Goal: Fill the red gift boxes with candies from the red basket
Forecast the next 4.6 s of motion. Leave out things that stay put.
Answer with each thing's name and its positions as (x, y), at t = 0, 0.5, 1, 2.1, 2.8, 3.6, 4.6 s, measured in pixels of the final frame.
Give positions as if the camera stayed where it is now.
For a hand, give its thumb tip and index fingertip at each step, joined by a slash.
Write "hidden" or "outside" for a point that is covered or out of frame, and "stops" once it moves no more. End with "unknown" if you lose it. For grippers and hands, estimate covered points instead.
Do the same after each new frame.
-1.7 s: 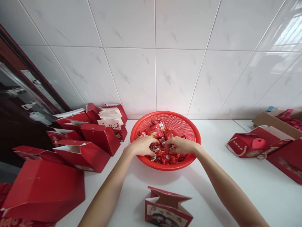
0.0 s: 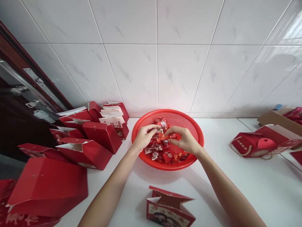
red and white wrapped candies: (159, 130) (161, 129) (161, 124) (160, 126) (160, 127) (158, 125) (158, 126)
orange-red wrapped candy: (163, 137) (166, 133) (167, 131) (164, 131) stops
left hand: (161, 129)/(162, 128) (166, 133)/(165, 129) (162, 126)/(165, 130) (164, 133)/(162, 127) (163, 133)/(162, 127) (161, 131)/(158, 118) (162, 132)/(159, 120)
right hand: (169, 140)/(165, 137) (168, 135)/(168, 130) (174, 129)/(174, 133) (184, 153)/(181, 143) (171, 140)/(168, 140) (172, 139)/(170, 139) (173, 136)/(171, 137)

